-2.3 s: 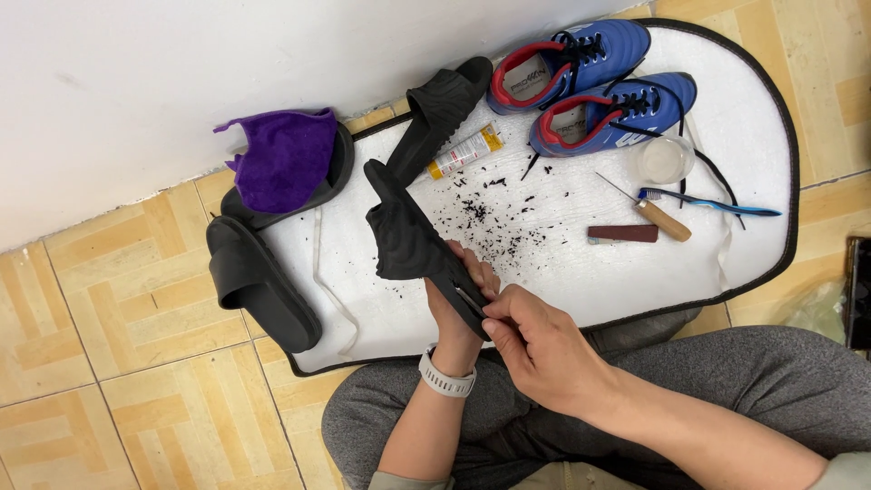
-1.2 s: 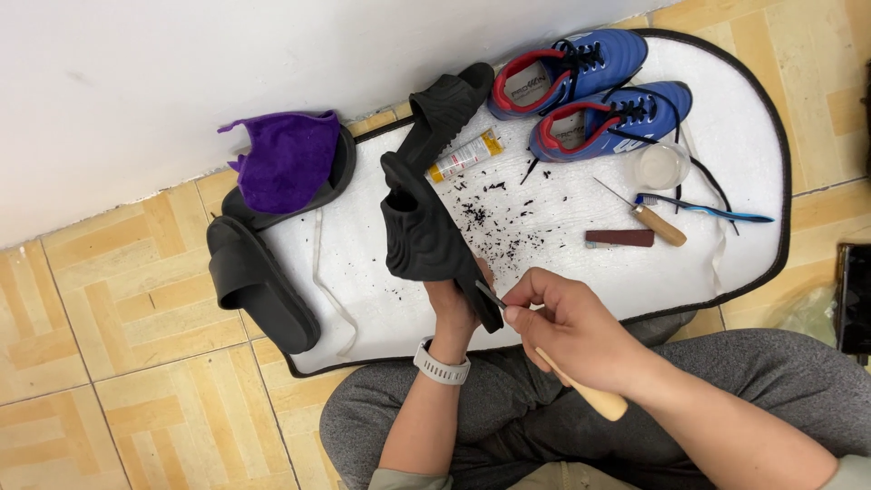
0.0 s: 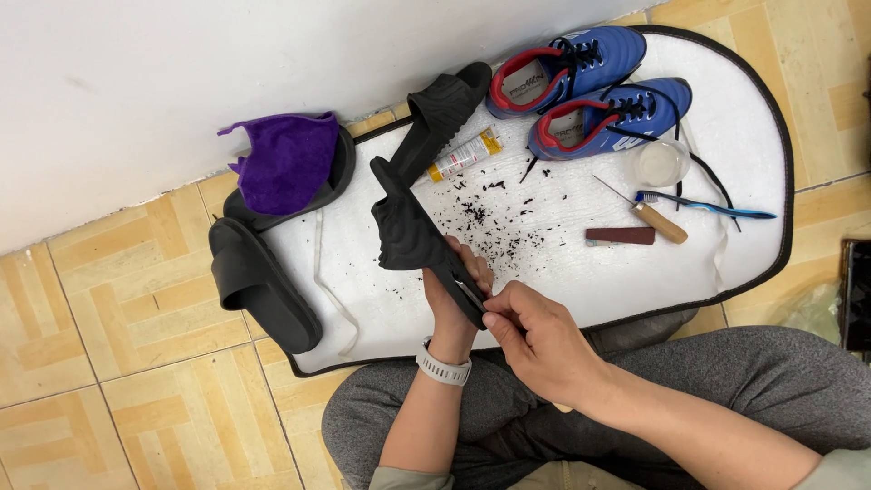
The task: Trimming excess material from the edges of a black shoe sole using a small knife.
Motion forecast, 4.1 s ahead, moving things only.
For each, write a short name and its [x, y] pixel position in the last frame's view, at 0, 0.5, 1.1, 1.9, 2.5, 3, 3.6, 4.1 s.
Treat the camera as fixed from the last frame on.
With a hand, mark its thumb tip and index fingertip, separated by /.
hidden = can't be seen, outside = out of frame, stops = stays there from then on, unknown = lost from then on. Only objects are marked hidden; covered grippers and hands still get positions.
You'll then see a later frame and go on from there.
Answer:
black textured slide sandal: [418, 241] [417, 240] [419, 241] [423, 246] [412, 243] [418, 244] [399, 251] [409, 245]
right hand: [492, 319]/[492, 317] [488, 314]/[485, 309] [488, 306]/[491, 303] [505, 317]/[503, 314] [490, 322]/[493, 312] [492, 315]/[500, 318] [489, 329]/[504, 330] [485, 326]/[497, 327]

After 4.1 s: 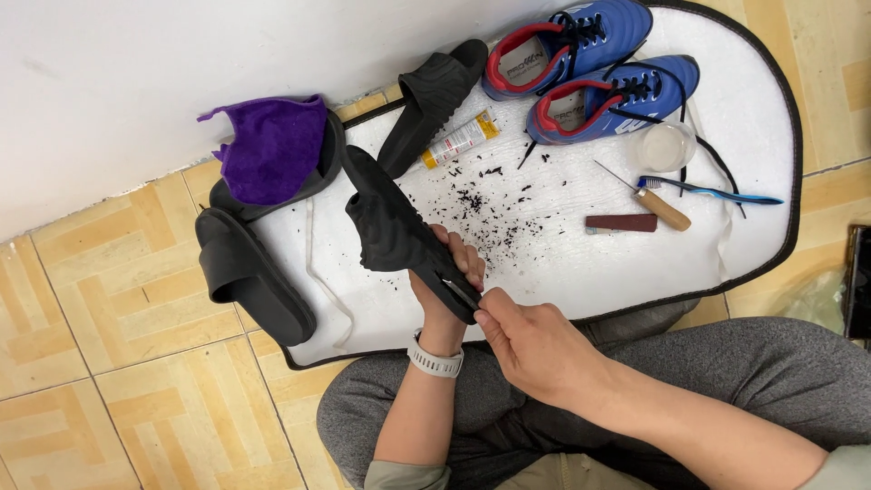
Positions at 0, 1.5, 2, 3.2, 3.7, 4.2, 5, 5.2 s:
black textured slide sandal: [401, 237] [415, 226] [410, 226] [412, 231] [412, 232] [405, 232] [404, 231] [394, 232]
small wooden-handled knife: [468, 301] [474, 277] [479, 281] [476, 279] [474, 289] [476, 285] [477, 311] [478, 310]
left hand: [423, 243]/[449, 243] [426, 236]/[453, 240] [420, 234]/[446, 238] [423, 238]/[462, 253] [421, 237]/[454, 244] [433, 242]/[459, 268] [412, 239]/[443, 240] [403, 237]/[437, 238]
right hand: [482, 321]/[495, 322] [507, 295]/[503, 296] [496, 292]/[505, 308] [500, 292]/[499, 308] [489, 299]/[496, 315] [500, 311]/[503, 314] [493, 329]/[502, 327] [498, 328]/[506, 332]

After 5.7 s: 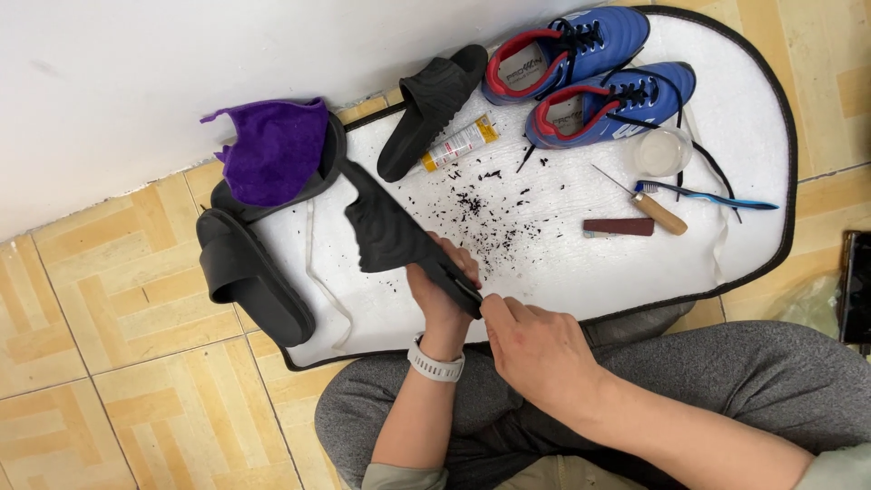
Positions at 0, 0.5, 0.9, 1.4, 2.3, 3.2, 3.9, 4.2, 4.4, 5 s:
black textured slide sandal: [399, 238] [405, 235] [415, 230] [418, 221] [418, 224] [411, 225] [453, 234] [434, 232] [426, 236] [419, 244]
small wooden-handled knife: [472, 295] [473, 287] [488, 296] [483, 285] [484, 270] [476, 280] [507, 239] [491, 280] [473, 285] [467, 300]
left hand: [423, 246]/[443, 244] [423, 244]/[449, 253] [416, 235]/[440, 245] [422, 231]/[451, 239] [421, 241]/[442, 253] [408, 241]/[448, 257] [456, 246]/[484, 263] [440, 240]/[471, 247] [435, 240]/[466, 251] [441, 250]/[465, 258]
right hand: [496, 317]/[503, 326] [505, 311]/[501, 316] [509, 304]/[512, 326] [504, 301]/[514, 318] [524, 295]/[507, 283] [516, 300]/[499, 290] [528, 258]/[528, 272] [505, 300]/[497, 282] [496, 307]/[479, 289] [494, 325]/[475, 281]

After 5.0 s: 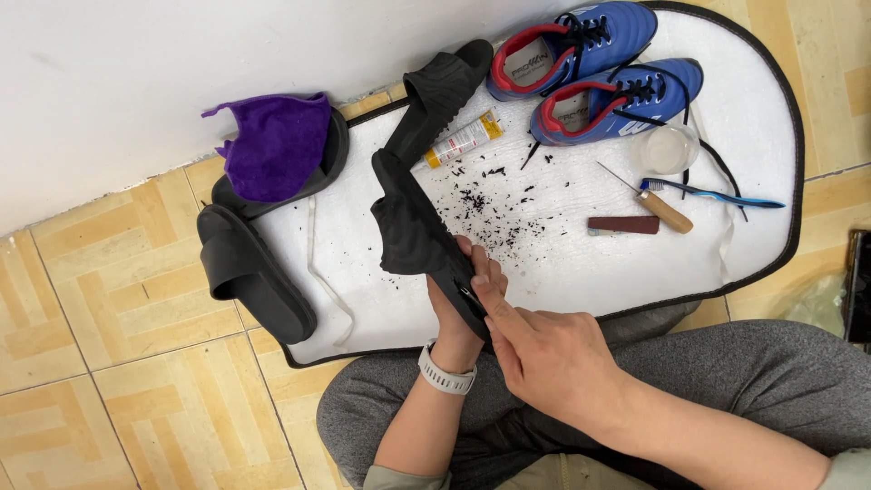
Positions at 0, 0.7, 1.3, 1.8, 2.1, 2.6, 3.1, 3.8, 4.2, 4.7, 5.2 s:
small wooden-handled knife: [471, 298] [480, 288] [485, 305] [477, 309] [476, 300] [478, 296] [477, 285] [486, 296] [481, 294] [480, 283] [485, 290]
left hand: [445, 247]/[469, 255] [452, 261]/[461, 257] [439, 258]/[458, 256] [435, 243]/[457, 249] [436, 243]/[459, 247] [441, 244]/[461, 250] [430, 251]/[460, 252] [426, 240]/[453, 241] [426, 243]/[452, 242] [436, 243]/[461, 245] [438, 247]/[464, 246]
right hand: [498, 323]/[480, 279] [528, 320]/[492, 266] [488, 311]/[474, 292] [488, 327]/[473, 281] [490, 313]/[483, 269] [493, 311]/[488, 277] [487, 296]/[495, 306] [501, 309]/[492, 289] [495, 305]/[501, 309] [505, 299]/[506, 314] [499, 296]/[499, 305]

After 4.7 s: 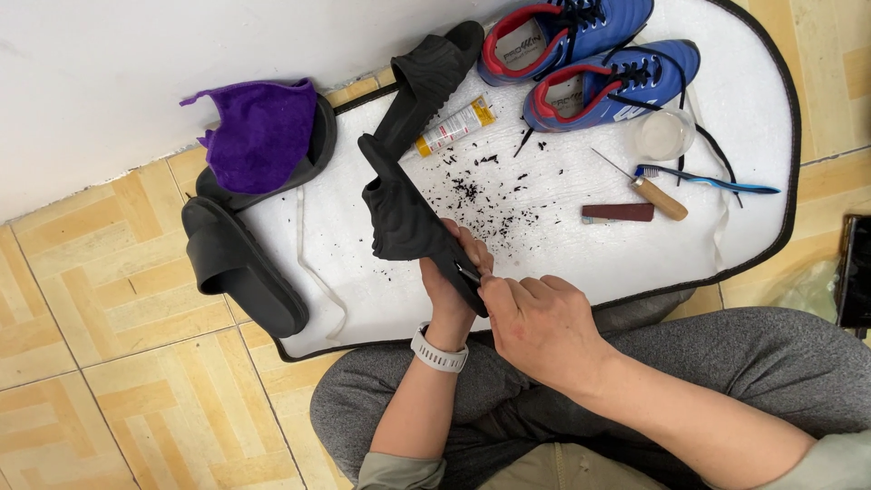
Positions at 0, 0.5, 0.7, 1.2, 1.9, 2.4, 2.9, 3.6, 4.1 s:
black textured slide sandal: [416, 227] [421, 229] [424, 235] [405, 232] [398, 243] [400, 242] [400, 244] [402, 243] [391, 240]
small wooden-handled knife: [472, 275] [478, 282] [484, 291] [467, 298] [467, 297] [466, 293] [471, 294] [472, 289] [484, 287]
left hand: [428, 233]/[453, 236] [429, 237]/[456, 236] [428, 237]/[458, 235] [429, 232]/[451, 237] [423, 242]/[444, 242] [423, 245]/[447, 243] [424, 252]/[448, 244] [424, 251]/[449, 244] [404, 247]/[428, 237]
right hand: [498, 290]/[498, 306] [491, 288]/[491, 297] [496, 300]/[490, 315] [482, 318]/[486, 310] [481, 314]/[500, 314] [478, 306]/[495, 319] [483, 306]/[506, 306] [481, 298]/[513, 314] [495, 290]/[495, 313]

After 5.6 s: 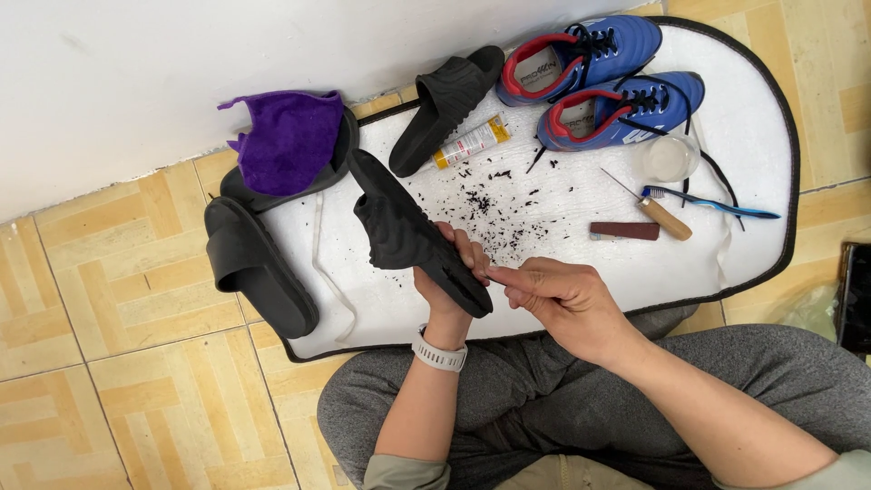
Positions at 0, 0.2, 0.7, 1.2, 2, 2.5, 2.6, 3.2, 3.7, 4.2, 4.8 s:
black textured slide sandal: [411, 237] [412, 237] [414, 237] [429, 268] [422, 270] [416, 270] [417, 270] [412, 275] [413, 275] [432, 248] [443, 239]
small wooden-handled knife: [493, 278] [492, 277] [506, 278] [517, 274] [517, 271] [519, 277] [519, 277] [518, 285] [520, 286] [527, 270] [506, 301]
left hand: [419, 241]/[448, 241] [419, 242]/[449, 239] [422, 242]/[451, 240] [459, 264]/[507, 245] [458, 268]/[505, 250] [454, 272]/[504, 251] [455, 275]/[506, 254] [450, 280]/[501, 260] [450, 278]/[506, 259] [447, 258]/[487, 238] [454, 258]/[477, 219]
right hand: [510, 287]/[491, 268] [509, 287]/[490, 271] [513, 291]/[501, 267] [515, 282]/[508, 256] [517, 279]/[519, 267] [520, 286]/[515, 277] [518, 285]/[514, 278] [519, 291]/[513, 282] [521, 289]/[512, 282] [530, 278]/[516, 263] [514, 318]/[507, 295]

